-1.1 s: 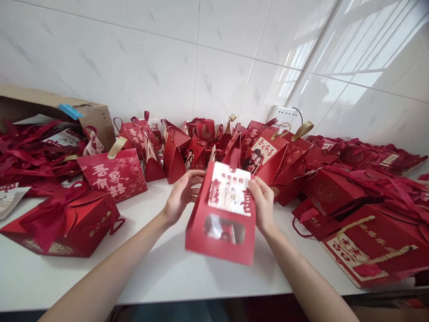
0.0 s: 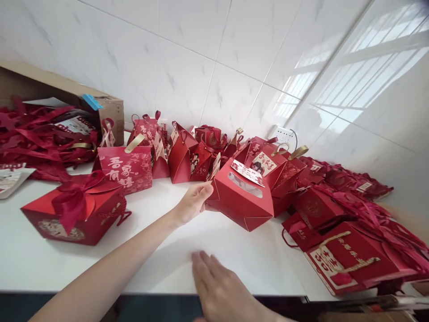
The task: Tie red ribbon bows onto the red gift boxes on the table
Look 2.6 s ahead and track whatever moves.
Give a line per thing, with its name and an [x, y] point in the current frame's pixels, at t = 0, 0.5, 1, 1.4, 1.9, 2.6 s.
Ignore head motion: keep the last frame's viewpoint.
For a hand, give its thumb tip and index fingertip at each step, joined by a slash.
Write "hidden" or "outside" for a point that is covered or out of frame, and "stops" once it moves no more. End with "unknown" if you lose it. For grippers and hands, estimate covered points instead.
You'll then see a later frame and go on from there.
red gift box with window and white card: [242, 194] [242, 192] [221, 194] [219, 216] stops
left hand: [214, 186]/[230, 188] [213, 190]/[230, 181] [209, 183]/[200, 184] [217, 188]/[212, 187] [221, 198]/[233, 196] [223, 195]/[231, 190]
right hand: [186, 302]/[192, 270] [250, 280]/[235, 276] [237, 190]/[234, 178] [228, 207]/[228, 197] [231, 203]/[232, 201] [231, 196]/[229, 198]

